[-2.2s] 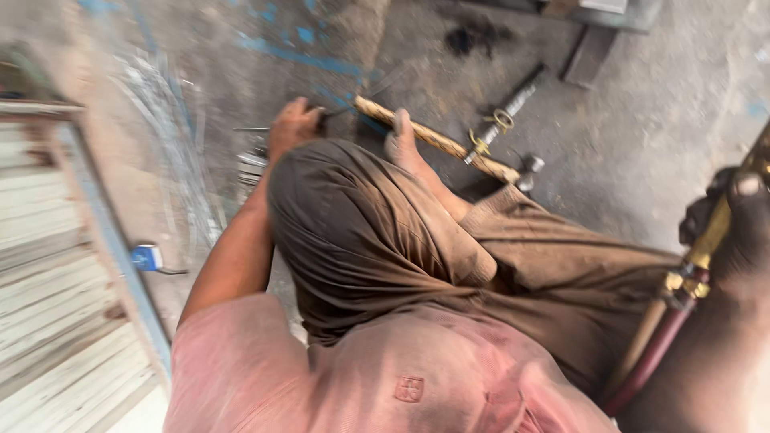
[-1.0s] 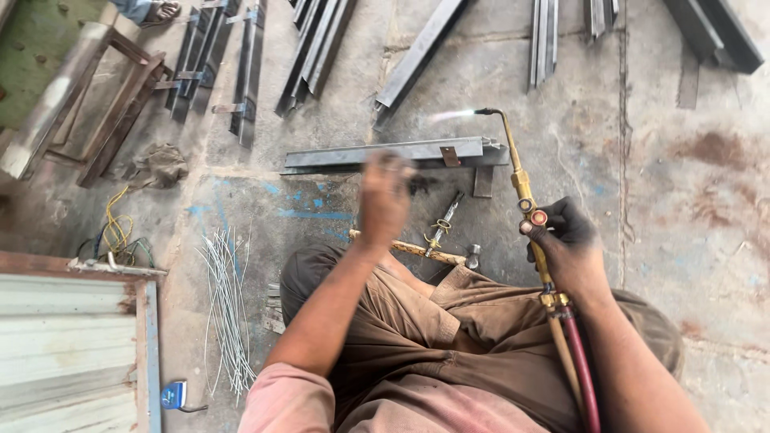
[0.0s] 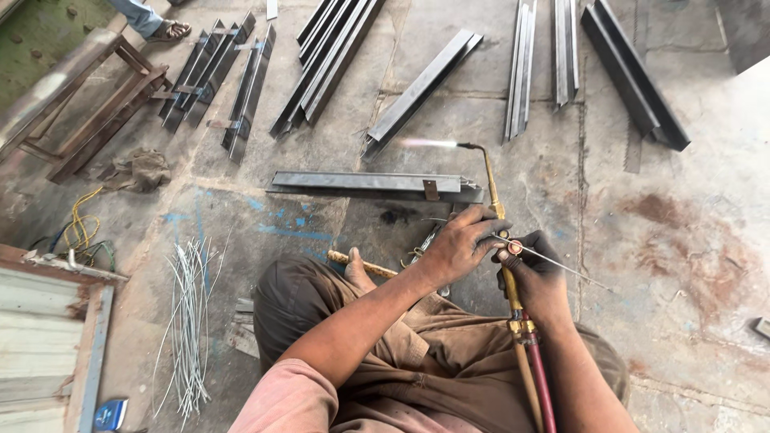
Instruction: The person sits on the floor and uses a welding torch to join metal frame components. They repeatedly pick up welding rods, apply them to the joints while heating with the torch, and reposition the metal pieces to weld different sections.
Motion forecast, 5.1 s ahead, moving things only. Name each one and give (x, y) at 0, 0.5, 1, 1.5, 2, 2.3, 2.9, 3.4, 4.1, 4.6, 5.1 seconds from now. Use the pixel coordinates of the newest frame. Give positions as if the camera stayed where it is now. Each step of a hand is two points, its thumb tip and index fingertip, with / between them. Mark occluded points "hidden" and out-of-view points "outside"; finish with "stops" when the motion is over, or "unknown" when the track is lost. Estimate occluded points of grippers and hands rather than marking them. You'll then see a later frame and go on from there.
brass gas welding torch: (500, 229) (506, 233) (522, 237) (503, 243) (476, 240) (471, 242) stops
thin welding rod: (547, 259) (540, 250) (416, 187) (402, 158) (413, 173) (410, 170) (411, 172) stops
left hand: (500, 246)/(508, 223) (503, 245)/(508, 222) (407, 176)/(409, 166) (426, 192)/(427, 184) (432, 196)/(433, 189) (431, 195)/(431, 187) (431, 196)/(434, 188) stops
right hand: (501, 252)/(512, 251) (505, 254)/(518, 249) (510, 264)/(521, 236) (495, 264)/(508, 247) (472, 260)/(479, 244) (468, 262)/(473, 247) (466, 261)/(470, 247) (466, 261)/(469, 246) (464, 262)/(469, 245) (465, 261)/(471, 238) (465, 261)/(471, 238)

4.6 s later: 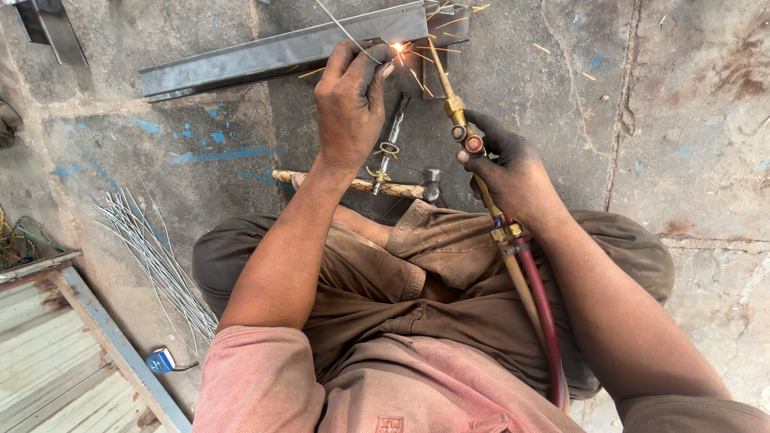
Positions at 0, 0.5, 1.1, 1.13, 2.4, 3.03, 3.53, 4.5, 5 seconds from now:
brass gas welding torch: (460, 125) (458, 124) (459, 123) (459, 122) (462, 127) (490, 116) (573, 138) (515, 206) (448, 166)
thin welding rod: (344, 30) (352, 30) (359, 32) (358, 31) (348, 30) (268, 30) hidden hidden hidden
left hand: (391, 68)/(391, 53) (394, 70)/(394, 55) (394, 69)/(397, 55) (394, 69)/(397, 55) (393, 66)/(394, 52) (386, 61)/(386, 44) (402, 113)/(429, 104) (451, 74)/(439, 44) (360, 4)/(356, 8)
right hand: (461, 159)/(464, 113) (460, 159)/(465, 113) (459, 157)/(464, 111) (459, 157)/(465, 111) (463, 161)/(470, 115) (486, 155)/(495, 106) (616, 172)/(590, 127) (563, 273)/(527, 220) (447, 208)/(458, 156)

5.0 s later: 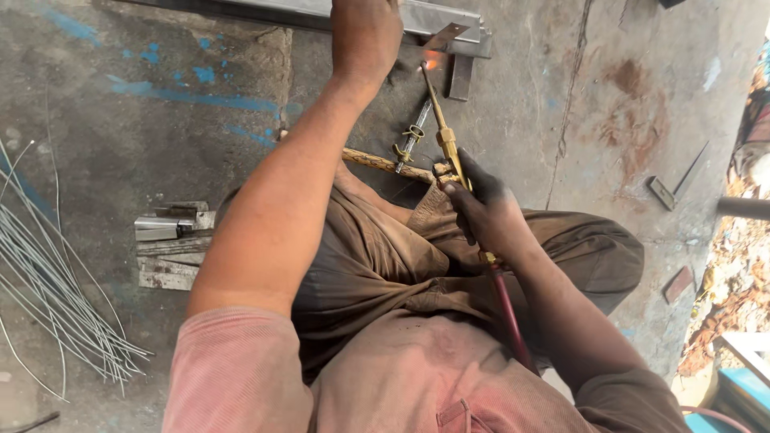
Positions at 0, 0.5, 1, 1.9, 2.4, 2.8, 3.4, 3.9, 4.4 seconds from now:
brass gas welding torch: (452, 156) (433, 135) (430, 140) (426, 146) (436, 132) (433, 134) (434, 130) stops
left hand: outside (408, 9)/outside (411, 10)/(412, 4) (433, 8)/(427, 7) outside/(378, 3) (404, 17)/(407, 13) (410, 28)/(409, 24) stops
right hand: (451, 192)/(456, 151) (427, 171)/(446, 125) (425, 175)/(440, 134) (425, 186)/(438, 137) (432, 164)/(440, 120) (434, 173)/(443, 125) (430, 167)/(419, 140) (421, 162)/(416, 138) (422, 159)/(416, 135)

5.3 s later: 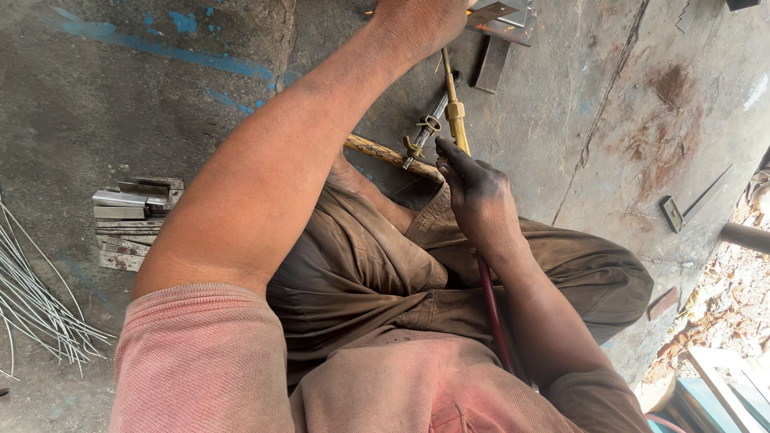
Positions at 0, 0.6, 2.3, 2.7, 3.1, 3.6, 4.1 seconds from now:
brass gas welding torch: (460, 131) (459, 129) (459, 137) (520, 135) (602, 136) (571, 137) (542, 93)
thin welding rod: hidden hidden hidden hidden outside outside (567, 127)
grey steel frame channel with rusty tab: (502, 17) (502, 17) (502, 17) outside outside outside outside
right hand: (442, 165)/(441, 137) (444, 165)/(441, 136) (441, 177)/(446, 139) (504, 179)/(518, 156) (573, 170)/(580, 153) (539, 171)/(577, 128) (527, 126)/(550, 83)

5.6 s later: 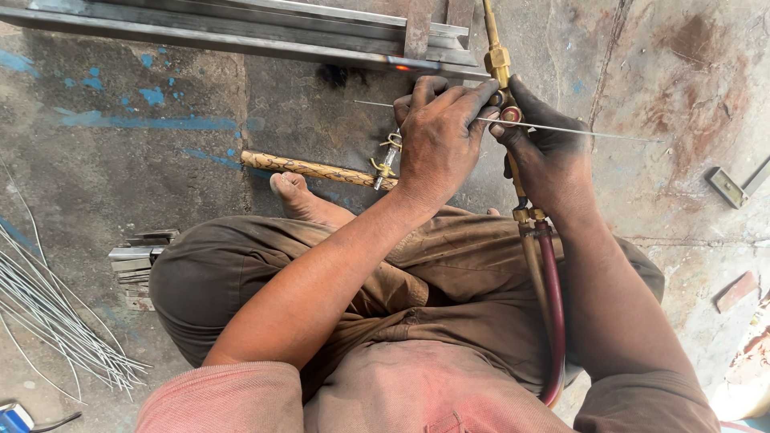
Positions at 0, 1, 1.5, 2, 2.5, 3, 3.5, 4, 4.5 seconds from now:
brass gas welding torch: (500, 82) (491, 82) (489, 80) (488, 82) (493, 84) (515, 143) (486, 162) (479, 161) (478, 163)
thin welding rod: (505, 123) (501, 118) (500, 115) (499, 117) (496, 113) (346, 36) (380, 45) stops
left hand: (488, 123)/(491, 84) (481, 121)/(482, 85) (479, 122)/(480, 84) (479, 119)/(479, 86) (484, 118)/(482, 82) outside/(320, 10) (358, 18)/(355, 24) (347, 20)/(347, 34) (351, 23)/(349, 32)
right hand: (492, 126)/(510, 78) (487, 126)/(503, 80) (483, 123)/(501, 75) (482, 125)/(500, 77) (484, 125)/(506, 75) (507, 178)/(527, 139) (482, 197)/(496, 158) (480, 197)/(491, 151) (478, 199)/(495, 163)

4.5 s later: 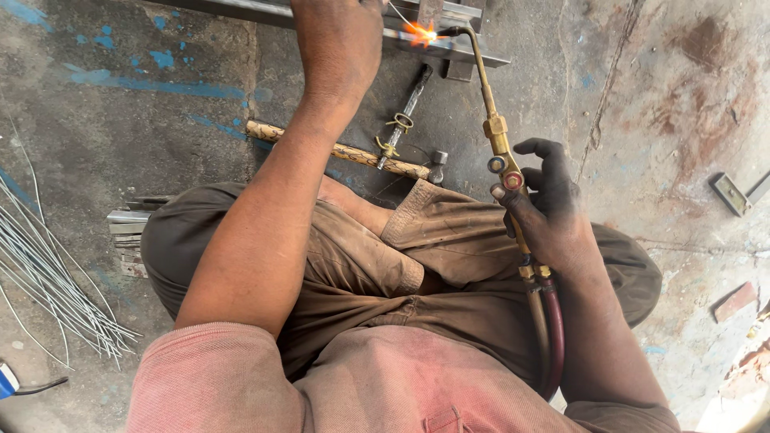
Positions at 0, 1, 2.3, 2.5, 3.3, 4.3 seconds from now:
brass gas welding torch: (499, 149) (498, 151) (496, 147) (494, 144) (544, 98) (556, 97)
thin welding rod: (396, 11) (397, 14) (390, 3) (389, 1) outside outside
grey steel frame channel with rusty tab: (279, 10) (279, 10) (279, 10) (279, 10) outside outside
right hand: (497, 187)/(518, 149) (496, 188)/(509, 142) (494, 186)/(507, 137) (492, 184)/(505, 135) (527, 146)/(547, 97) (535, 146)/(564, 92)

